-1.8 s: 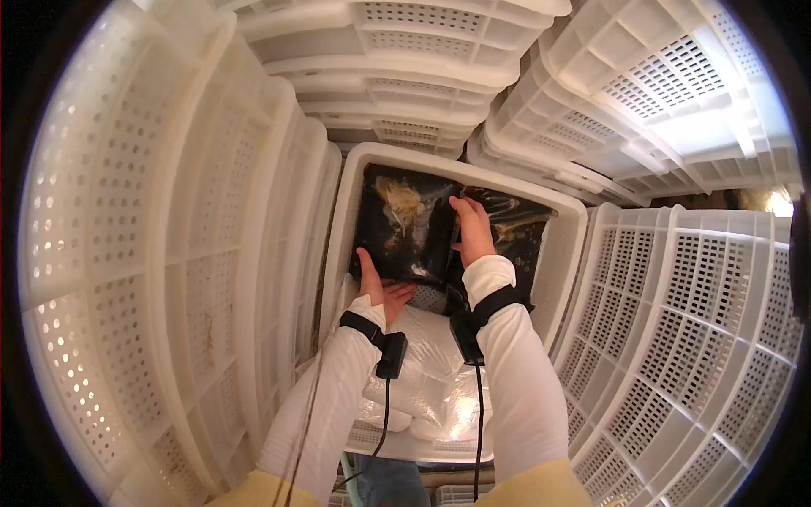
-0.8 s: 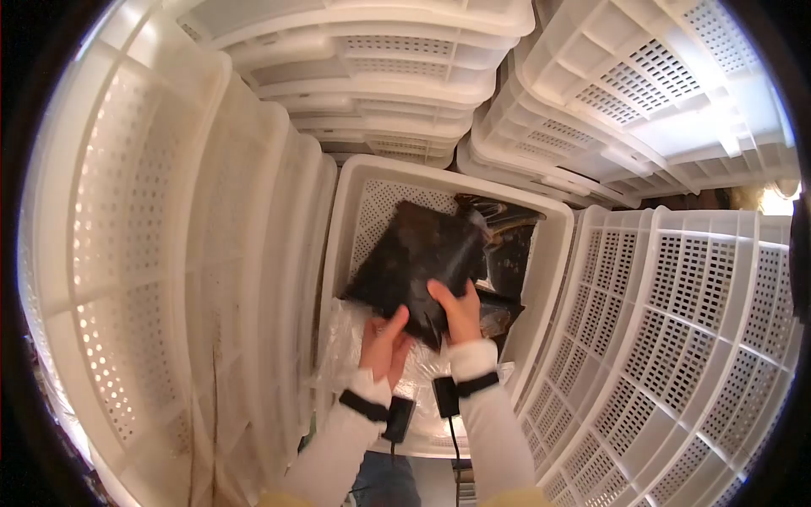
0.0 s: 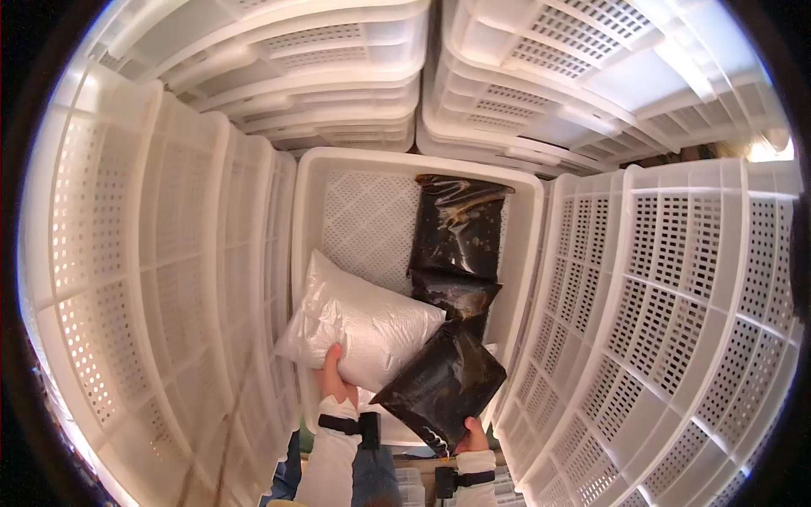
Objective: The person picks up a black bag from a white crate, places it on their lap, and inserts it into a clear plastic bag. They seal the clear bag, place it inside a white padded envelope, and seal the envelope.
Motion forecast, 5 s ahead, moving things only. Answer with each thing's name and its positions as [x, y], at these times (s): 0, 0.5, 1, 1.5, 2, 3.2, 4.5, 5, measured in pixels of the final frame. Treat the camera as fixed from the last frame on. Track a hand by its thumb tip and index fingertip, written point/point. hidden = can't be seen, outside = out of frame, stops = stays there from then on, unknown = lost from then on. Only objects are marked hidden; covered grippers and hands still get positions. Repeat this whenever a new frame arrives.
black bag with brown patch: [442, 385] [439, 388] [435, 387] [423, 384] [415, 475] outside [276, 491] [266, 502]
white padded envelope: [359, 324] [379, 238] [373, 240] [377, 254] stops
left hand: [339, 348]/[324, 336] [365, 231]/[350, 206] [397, 223]/[399, 181] [409, 291]/[382, 246] [404, 483]/[394, 445] outside [261, 496]/[268, 478] [251, 504]/[252, 484]
right hand: [467, 419]/[458, 398] [459, 423]/[459, 398] [454, 420]/[455, 395] [443, 420]/[447, 394] outside/[439, 494] outside outside/[295, 500] outside

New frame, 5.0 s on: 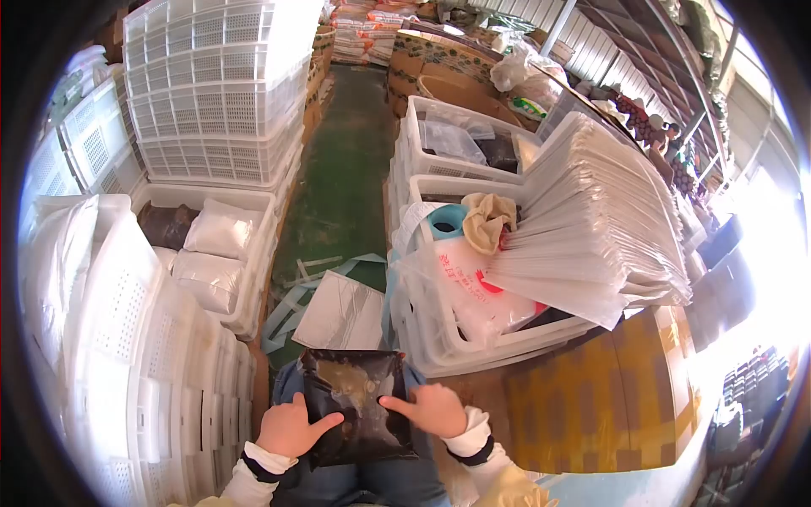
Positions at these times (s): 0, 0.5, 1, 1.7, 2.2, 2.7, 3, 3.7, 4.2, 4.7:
white printed label: hidden hidden [385, 233] [396, 231] [453, 172] [365, 379] [366, 396] [365, 393] [366, 397] [366, 400]
blue label backing strip: [405, 234] [401, 236] [374, 251] [390, 246] [389, 240] [395, 240] stops
clear zip bag: [471, 289] [471, 289] [471, 289] [471, 289] [471, 289] [471, 289] [471, 289] [471, 289] [471, 289] [447, 281]
left hand: [339, 420]/[294, 406] [336, 382]/[300, 345] [314, 285]/[313, 271] [379, 246]/[383, 238] [361, 247]/[361, 233] [297, 355]/[296, 342] [334, 393]/[337, 376] [389, 453]/[388, 410] [382, 454]/[379, 411] [307, 426]/[303, 403]
right hand: [394, 400]/[412, 400] [389, 265]/[409, 243] [376, 265]/[382, 243] [385, 236]/[393, 228] [454, 178]/[456, 171] [380, 405]/[373, 386] [369, 426]/[366, 406] [461, 376]/[458, 358] [461, 307]/[470, 306] [464, 312]/[469, 304]

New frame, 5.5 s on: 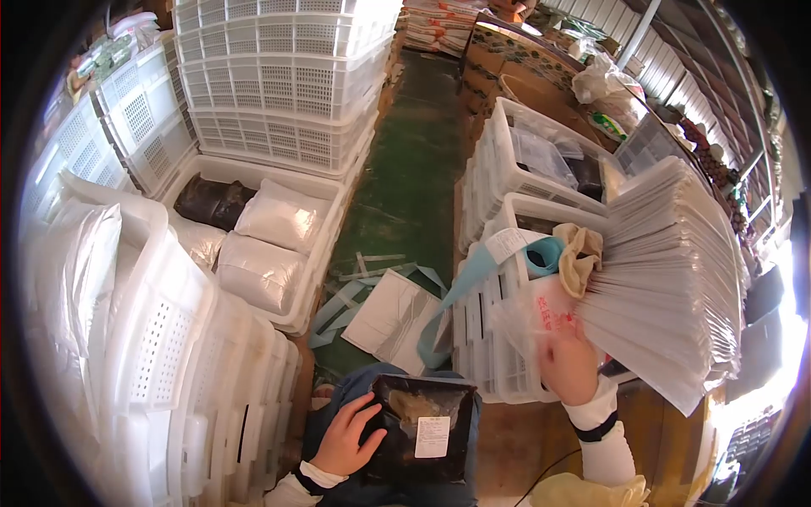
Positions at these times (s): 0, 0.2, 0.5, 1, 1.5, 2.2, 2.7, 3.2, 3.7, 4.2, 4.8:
clear zip bag: [532, 319] [543, 327] [558, 330] [573, 334] [554, 325] [517, 340] [527, 324] [537, 333] [601, 328] [652, 458] [362, 362]
left hand: [383, 432]/[378, 408] [384, 427]/[379, 403] [403, 419]/[404, 400] [528, 393]/[525, 383] [508, 329]/[504, 332] [483, 329]/[470, 321] [470, 316]/[470, 324] [519, 356]/[514, 345] [512, 363]/[493, 364] [506, 346]/[500, 331] [300, 420]/[306, 420]
right hand: [550, 353]/[551, 347] [573, 349]/[575, 344] [589, 354]/[594, 352] [583, 378]/[589, 376] [539, 382]/[567, 352] [518, 381]/[542, 345] [556, 357]/[556, 347] [549, 365]/[557, 349] [630, 375]/[626, 379] [701, 466]/[704, 454] [413, 379]/[454, 328]

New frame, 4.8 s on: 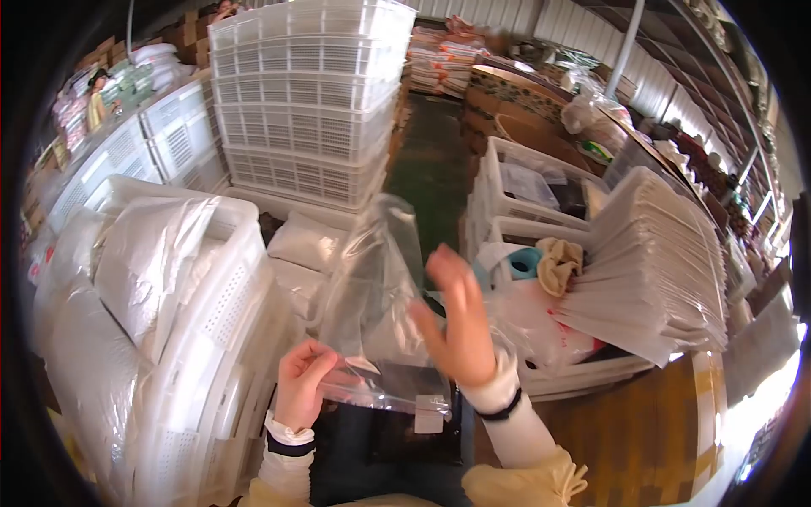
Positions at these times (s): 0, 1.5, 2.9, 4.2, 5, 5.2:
white printed label: [428, 413] [428, 413] [428, 413] [428, 413] [423, 417] [409, 420]
clear zip bag: [378, 317] [394, 292] [397, 293] [397, 326] [377, 363] [379, 349]
left hand: [330, 358]/[334, 359] [392, 323]/[388, 320] [354, 291]/[351, 290] [367, 293]/[363, 289] [382, 406]/[374, 404] [371, 400]/[364, 398]
right hand: [410, 307]/[433, 272] [400, 316]/[399, 322] [414, 318]/[417, 323] [424, 334]/[428, 310] [435, 407]/[460, 384] [432, 414]/[443, 388]

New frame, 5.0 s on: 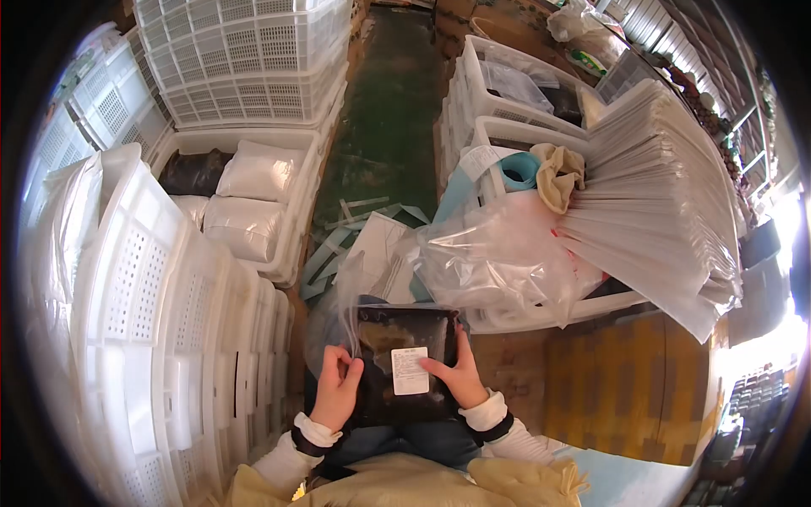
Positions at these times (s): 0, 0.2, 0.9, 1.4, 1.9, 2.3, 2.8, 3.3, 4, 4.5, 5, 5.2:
black bag with brown patch: [403, 365] [393, 374] [418, 412] [432, 420] [423, 388] [417, 365] [410, 355] [411, 348] [418, 347] [421, 347] [411, 353] [398, 362]
white printed label: [409, 370] [392, 381] [464, 411] [470, 410] [450, 374] [438, 348] [433, 333] [433, 332] [435, 339] [437, 344] [423, 351] [396, 377]
clear zip bag: [345, 311] [346, 292] [339, 338] [318, 385] [311, 388] [323, 390] [325, 379] [329, 376] [338, 375] [346, 369] [355, 398] [348, 413]
left hand: [358, 364]/[348, 363] [345, 359]/[335, 356] [336, 382]/[339, 374] [347, 420]/[353, 398] [348, 425]/[349, 388] [392, 426]/[385, 399] [379, 429]/[369, 402] [378, 436]/[384, 428] [406, 434]/[404, 434] [417, 414]/[418, 411] [361, 354]/[349, 311] [338, 378]/[340, 341]
right hand: [422, 360]/[449, 324] [419, 375]/[429, 336] [483, 407]/[466, 389] [498, 410]/[474, 388] [476, 378]/[458, 359] [467, 353]/[443, 336] [459, 341]/[435, 326] [460, 342]/[436, 327] [458, 354]/[433, 337] [455, 364]/[439, 346] [448, 368]/[434, 344] [431, 393]/[423, 352]

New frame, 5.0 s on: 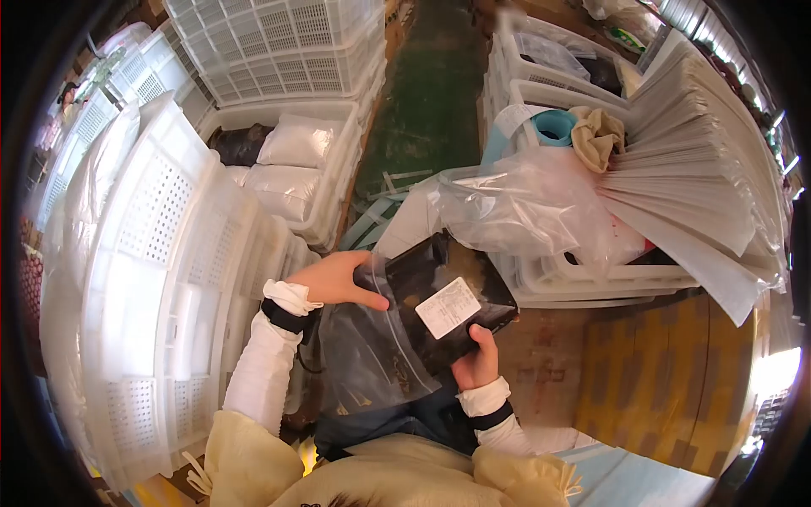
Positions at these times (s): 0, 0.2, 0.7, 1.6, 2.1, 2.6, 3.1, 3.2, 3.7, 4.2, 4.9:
black bag with brown patch: [433, 308] [417, 313] [291, 267] [279, 310] [390, 319] [388, 351] [374, 361] [374, 358] [407, 348] [412, 337] [414, 359]
white printed label: [447, 308] [414, 331] [236, 285] [323, 378] [380, 308] [440, 330] [401, 372] [402, 374] [418, 360] [426, 339] [425, 368]
clear zip bag: [370, 352] [359, 367] [349, 428] [341, 419] [408, 363] [381, 371] [385, 367] [382, 362] [403, 333] [409, 314] [413, 340]
left hand: [380, 304]/[374, 262] [351, 325]/[361, 290] [210, 340]/[256, 262] [240, 389]/[213, 243] [326, 281]/[337, 264] [275, 338]/[336, 287] [361, 354]/[351, 281] [362, 346]/[351, 278] [365, 284]/[367, 261] [342, 264]/[355, 249] [369, 278]/[371, 267]
right hand: [473, 328]/[461, 303] [448, 350]/[446, 307] outside/[309, 205] [511, 327]/[477, 288] [433, 342]/[429, 279] [467, 306]/[437, 299] [433, 283]/[428, 276] [445, 265]/[437, 259] [466, 223]/[455, 228] [445, 312]/[459, 268] [459, 282]/[457, 277]

